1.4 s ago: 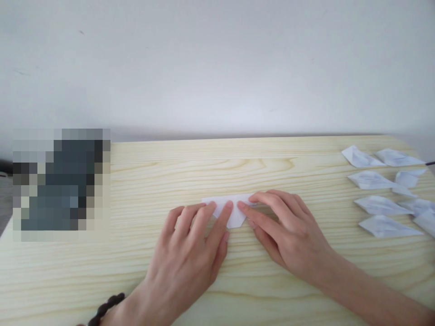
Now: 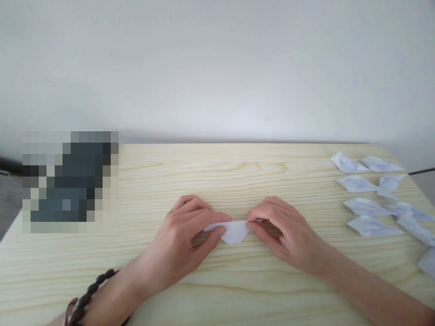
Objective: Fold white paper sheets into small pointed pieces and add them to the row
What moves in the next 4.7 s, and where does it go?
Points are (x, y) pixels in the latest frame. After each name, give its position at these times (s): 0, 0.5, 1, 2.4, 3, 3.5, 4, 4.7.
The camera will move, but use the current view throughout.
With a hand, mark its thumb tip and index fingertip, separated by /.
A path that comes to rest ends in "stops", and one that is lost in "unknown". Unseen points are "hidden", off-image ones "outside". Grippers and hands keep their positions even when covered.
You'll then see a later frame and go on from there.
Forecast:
folded white paper piece: (233, 231) (227, 191) (225, 199) (231, 213) (230, 205) (221, 185) (222, 178) (217, 178)
left hand: (220, 227)/(232, 222) (225, 190)/(219, 187) (227, 200)/(215, 216) (216, 213)/(228, 226) (220, 197)/(231, 207) (206, 187)/(213, 183) (209, 190)/(217, 185) (197, 180)/(204, 180)
right hand: (252, 226)/(251, 226) (234, 191)/(233, 196) (231, 200)/(242, 209) (242, 205)/(258, 226) (240, 199)/(257, 217) (240, 187)/(233, 190) (234, 188)/(232, 188) (233, 190)/(228, 192)

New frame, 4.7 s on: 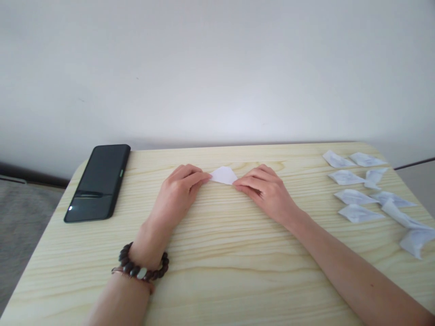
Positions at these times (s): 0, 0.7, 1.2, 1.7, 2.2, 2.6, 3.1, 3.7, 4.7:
folded white paper piece: (224, 176) (224, 178) (224, 178) (225, 178) (226, 176) (226, 178) (226, 178) (231, 187) hidden
left hand: (206, 178)/(212, 179) (209, 180)/(216, 177) (209, 178)/(215, 176) (207, 178)/(213, 175) (219, 184)/(222, 180) (218, 183)/(222, 181) (220, 185)/(225, 184) (224, 189)/(232, 184) (227, 191)/(231, 192)
right hand: (238, 186)/(233, 188) (238, 181)/(232, 175) (239, 180)/(233, 177) (247, 184)/(227, 186) (239, 188)/(231, 183) (238, 185)/(232, 181) (236, 188)/(230, 182) (241, 184)/(240, 189) (237, 192)/(233, 194)

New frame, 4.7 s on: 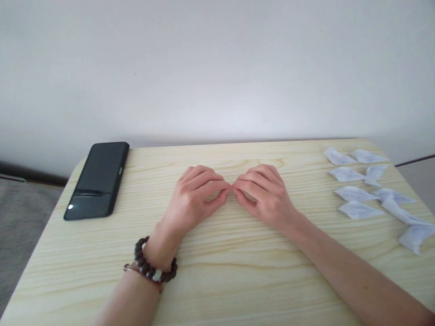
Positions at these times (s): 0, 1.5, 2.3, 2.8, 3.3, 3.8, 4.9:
left hand: (227, 188)/(231, 190) (210, 177)/(214, 177) (211, 182)/(218, 182) (220, 186)/(224, 176) (209, 176)/(213, 178) (210, 175)/(213, 175) (226, 188)/(227, 184)
right hand: (237, 189)/(233, 191) (249, 181)/(247, 187) (243, 182)/(239, 185) (240, 184)/(238, 187) (245, 185)/(243, 191) (243, 184)/(246, 171) (239, 189)/(238, 191)

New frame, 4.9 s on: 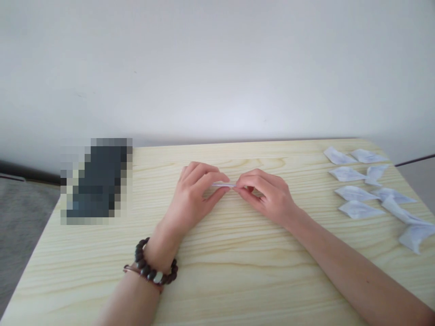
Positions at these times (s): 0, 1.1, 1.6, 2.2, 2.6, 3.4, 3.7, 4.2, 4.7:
folded white paper piece: (228, 185) (235, 179) (223, 188) (220, 196) (222, 194) (233, 186) (229, 185) (225, 187) (216, 197)
left hand: (227, 187)/(227, 183) (224, 185)/(234, 180) (227, 188)/(235, 183) (227, 189)/(235, 186) (228, 188)/(233, 190) (228, 188)/(232, 188) (230, 189)/(233, 183) (229, 189)/(235, 185) (233, 195)/(236, 198)
right hand: (240, 188)/(239, 190) (244, 186)/(244, 183) (244, 183)/(239, 182) (240, 186)/(239, 186) (239, 188)/(238, 190) (239, 189)/(236, 187) (241, 189)/(237, 188) (241, 189)/(240, 188) (239, 197)/(239, 196)

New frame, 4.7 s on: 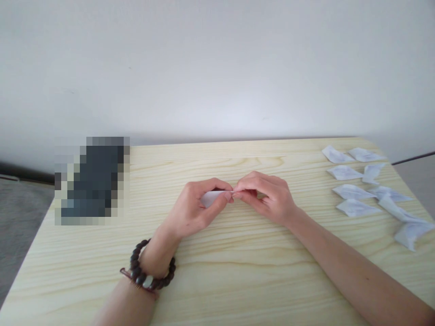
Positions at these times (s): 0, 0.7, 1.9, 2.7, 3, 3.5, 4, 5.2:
folded white paper piece: (213, 197) (214, 211) (225, 182) (233, 184) (237, 185) (247, 185) (246, 190) (242, 195)
left hand: (231, 195)/(234, 197) (232, 194)/(232, 206) (229, 189)/(226, 174) (227, 186)/(211, 186) (226, 185)/(217, 181) (226, 185)/(227, 189) (227, 199)/(232, 201) (224, 201)/(232, 203)
right hand: (237, 196)/(237, 196) (236, 198)/(236, 195) (250, 181)/(254, 192) (239, 192)/(242, 191) (243, 192)/(241, 191) (247, 188)/(244, 187) (243, 196)/(242, 194) (241, 201)/(241, 196)

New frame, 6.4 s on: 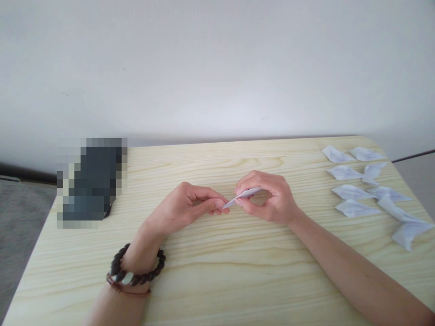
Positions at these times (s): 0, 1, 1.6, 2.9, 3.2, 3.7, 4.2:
folded white paper piece: (242, 196) (244, 192) (243, 189) (244, 187) (240, 185) (232, 180) (225, 172)
left hand: (225, 204)/(228, 211) (222, 202)/(223, 205) (225, 198)/(226, 201) (222, 193)/(223, 196) (220, 191)/(216, 198) (216, 187)/(214, 198) (211, 180)/(208, 191)
right hand: (238, 201)/(238, 199) (235, 196)/(237, 193) (237, 192)/(239, 190) (236, 190)/(237, 187) (235, 189)/(239, 185) (238, 188)/(236, 179) (245, 173)/(240, 181)

